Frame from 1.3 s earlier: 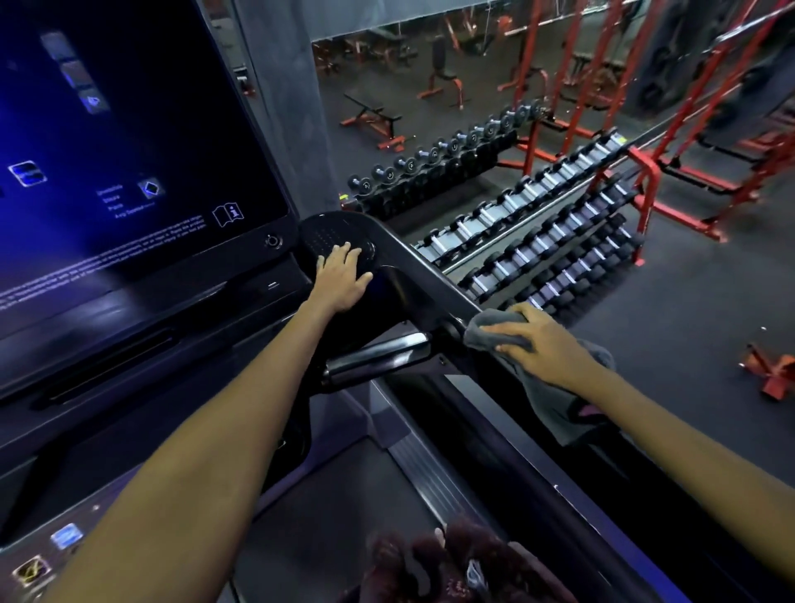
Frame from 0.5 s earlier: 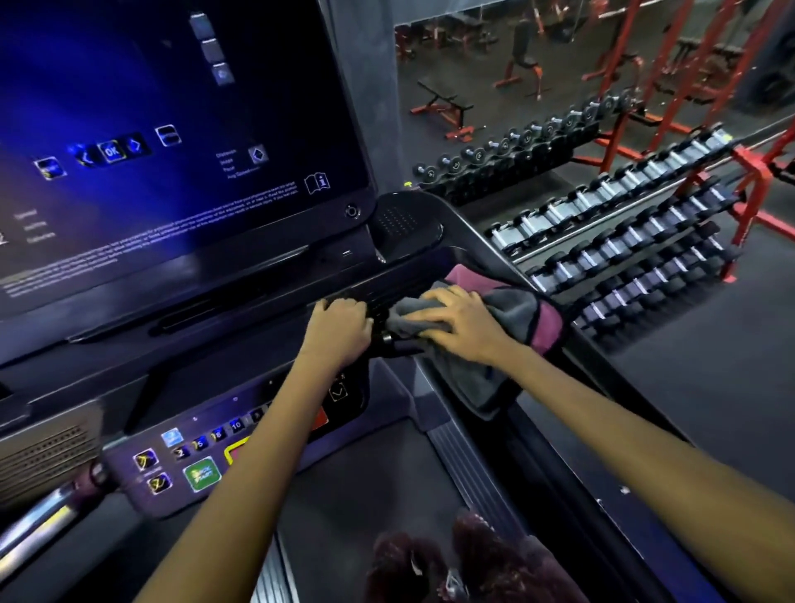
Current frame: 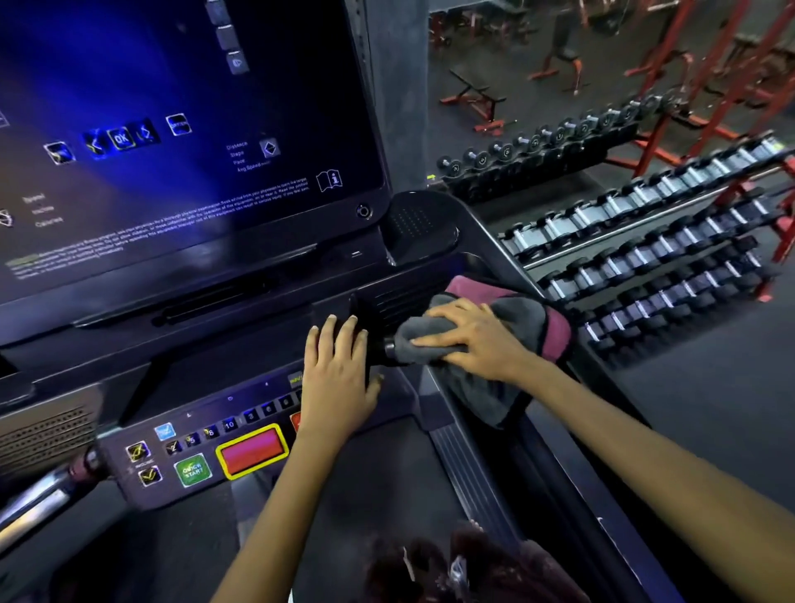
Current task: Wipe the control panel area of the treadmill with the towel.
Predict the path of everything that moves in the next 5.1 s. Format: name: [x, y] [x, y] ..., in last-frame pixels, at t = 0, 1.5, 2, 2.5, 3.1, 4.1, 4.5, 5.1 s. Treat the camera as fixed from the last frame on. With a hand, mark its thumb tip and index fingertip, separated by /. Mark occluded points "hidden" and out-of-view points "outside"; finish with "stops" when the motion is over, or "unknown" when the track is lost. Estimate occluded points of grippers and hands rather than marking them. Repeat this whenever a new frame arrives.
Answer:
gray and pink towel: [491, 342] [508, 340] [503, 350] [498, 362] [531, 435] [647, 486] [610, 433] [619, 448]
left hand: [371, 386]/[354, 343] [428, 362]/[400, 297] [416, 404]/[400, 342] [428, 377]/[406, 322] [446, 375]/[410, 318] [514, 352]/[522, 281] [515, 363]/[522, 283] [520, 377]/[548, 300]
right hand: [439, 354]/[416, 343] [443, 344]/[449, 316] [438, 317]/[445, 309] [447, 330]/[459, 315] [520, 392]/[521, 363] [634, 393]/[639, 383] [553, 366]/[565, 334] [562, 387]/[576, 353]

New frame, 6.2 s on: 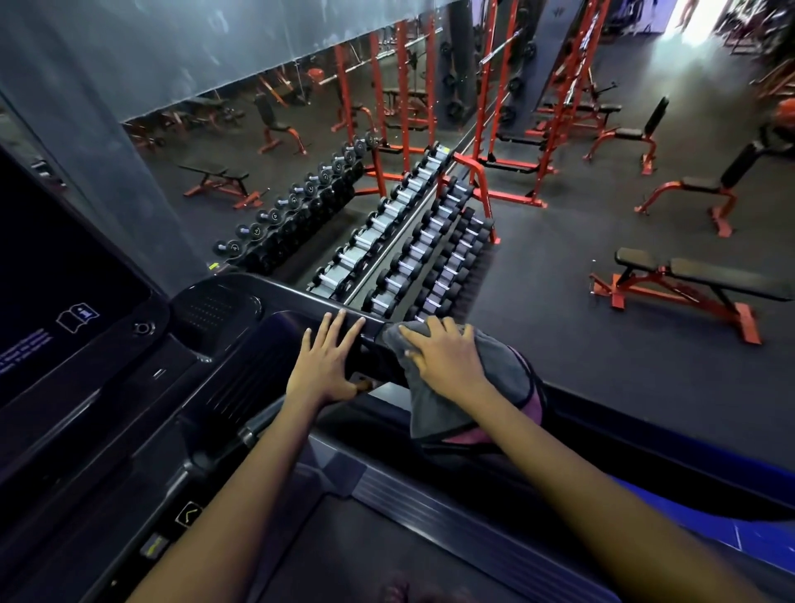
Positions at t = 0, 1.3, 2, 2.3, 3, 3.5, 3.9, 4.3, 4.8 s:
gray and pink towel: [466, 385] [491, 397] [557, 426] [531, 414] [552, 429] [536, 428] [561, 436] [555, 470] [554, 480]
left hand: [375, 380]/[359, 314] [378, 378]/[360, 314] [418, 392]/[418, 323] [421, 397]/[416, 333] [441, 379]/[448, 342] [442, 380]/[446, 346] [449, 378]/[444, 345] [472, 351]/[460, 345] [486, 382]/[489, 365]
right hand: [408, 346]/[400, 320] [434, 378]/[427, 350] [500, 385]/[500, 368] [481, 362]/[486, 352] [493, 390]/[510, 370] [483, 389]/[495, 366] [508, 375]/[523, 362] [534, 398]/[555, 391] [554, 406]/[579, 390]

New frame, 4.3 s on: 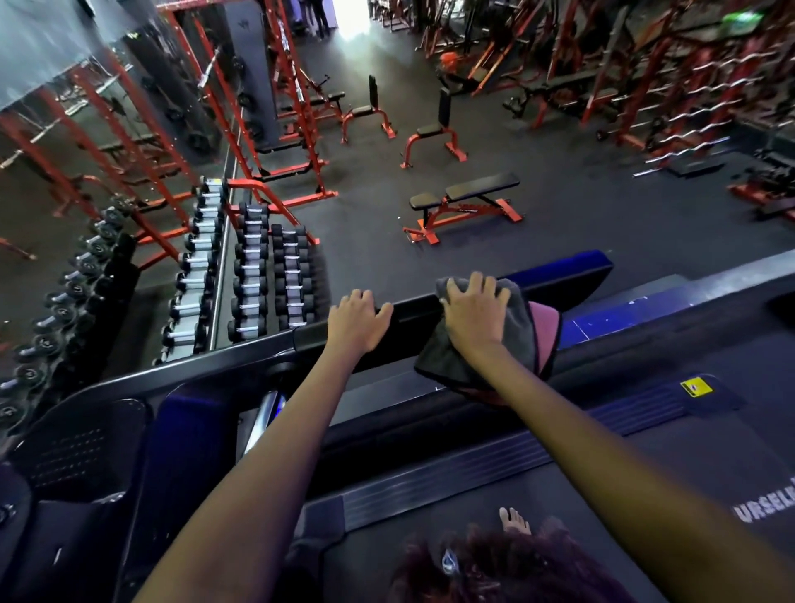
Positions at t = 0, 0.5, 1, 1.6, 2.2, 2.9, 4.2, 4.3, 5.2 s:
gray and pink towel: [491, 342] [494, 349] [492, 352] [536, 342] [549, 330] [564, 333] [605, 315] stops
left hand: [382, 303]/[368, 307] [410, 315]/[400, 307] [408, 313]/[399, 304] [410, 311]/[399, 303] [427, 306]/[409, 296] [485, 323]/[474, 280] [515, 297]/[483, 270] [516, 297]/[482, 269] [522, 306]/[484, 268]
right hand: [448, 304]/[456, 291] [463, 300]/[469, 280] [463, 308]/[466, 283] [512, 290]/[514, 275] [519, 280]/[521, 267] [549, 282]/[550, 267] [593, 265]/[584, 252] [582, 265]/[570, 252] [602, 269]/[595, 252]

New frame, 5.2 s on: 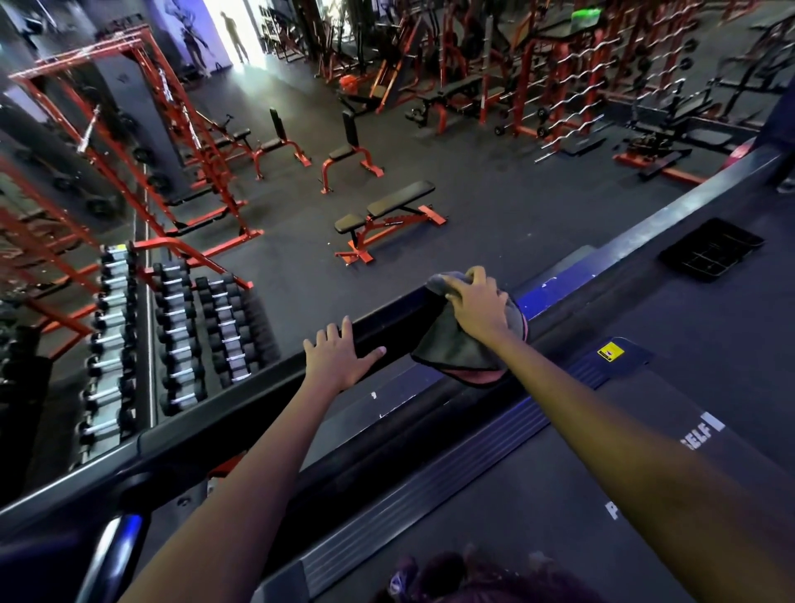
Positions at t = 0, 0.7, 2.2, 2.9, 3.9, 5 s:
gray and pink towel: [467, 332] [465, 319] [350, 361] [338, 373] [310, 397] [272, 421]
left hand: [383, 346]/[344, 314] [382, 360]/[347, 311] [255, 434]/[210, 389] [239, 444]/[192, 392] [204, 530]/[89, 531] [212, 491]/[93, 529]
right hand: [451, 292]/[444, 276] [435, 299]/[421, 283] [322, 392]/[294, 375] [301, 398]/[265, 399] [277, 416]/[242, 421] [227, 453]/[207, 448]

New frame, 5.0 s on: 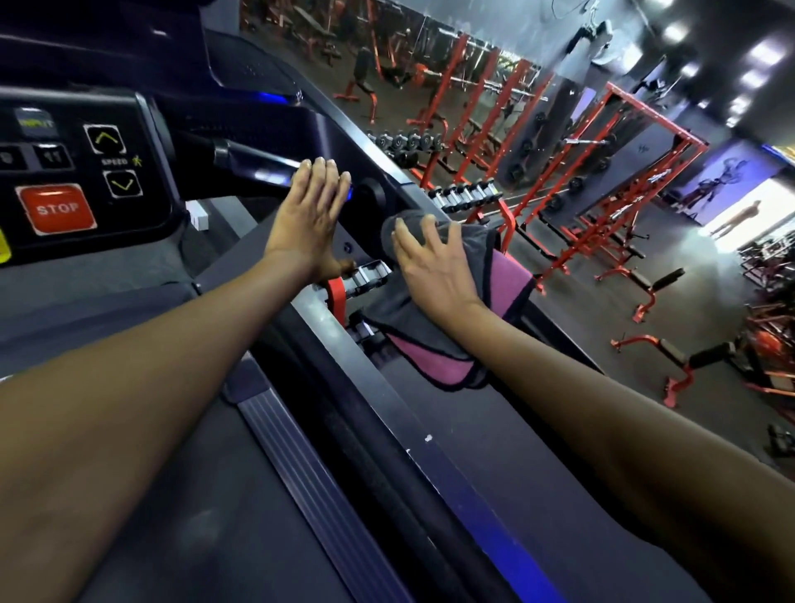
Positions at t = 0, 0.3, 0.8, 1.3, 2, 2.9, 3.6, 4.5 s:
gray and pink towel: [447, 302] [456, 311] [520, 382] [562, 422] [550, 406] [612, 481] [654, 531] [715, 602]
left hand: [371, 258]/[343, 162] [364, 256]/[341, 162] [413, 287]/[460, 220] [459, 268]/[458, 229] [457, 260]/[454, 229] [531, 331]/[527, 301] [533, 331]/[525, 299] [556, 344]/[537, 304]
right hand: [414, 260]/[410, 245] [423, 265]/[414, 230] [484, 339]/[470, 306] [525, 370]/[503, 332] [515, 367]/[497, 329] [577, 434]/[556, 390] [620, 470]/[598, 421] [696, 527]/[679, 481]

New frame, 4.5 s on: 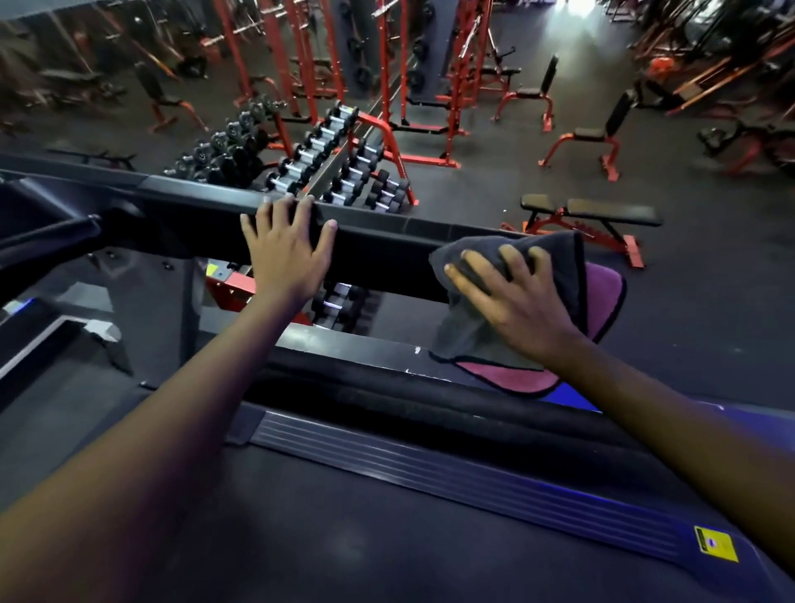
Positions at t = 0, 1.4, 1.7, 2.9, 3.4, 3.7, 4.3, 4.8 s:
gray and pink towel: [524, 311] [476, 354] [486, 346] [503, 340] [560, 307] [551, 288] [544, 272] [542, 285]
left hand: [328, 219]/[304, 199] [481, 231]/[479, 217] [478, 230]/[479, 223] [476, 235]/[476, 228] [467, 239]/[446, 214] [462, 239]/[428, 213] [460, 241]/[420, 210] [456, 235]/[406, 218]
right hand: [489, 272]/[461, 250] [513, 307]/[523, 271] [518, 293]/[522, 271] [526, 277]/[519, 256] [540, 246]/[514, 228] [534, 235]/[502, 225] [505, 221]/[482, 214] [486, 238]/[467, 226]

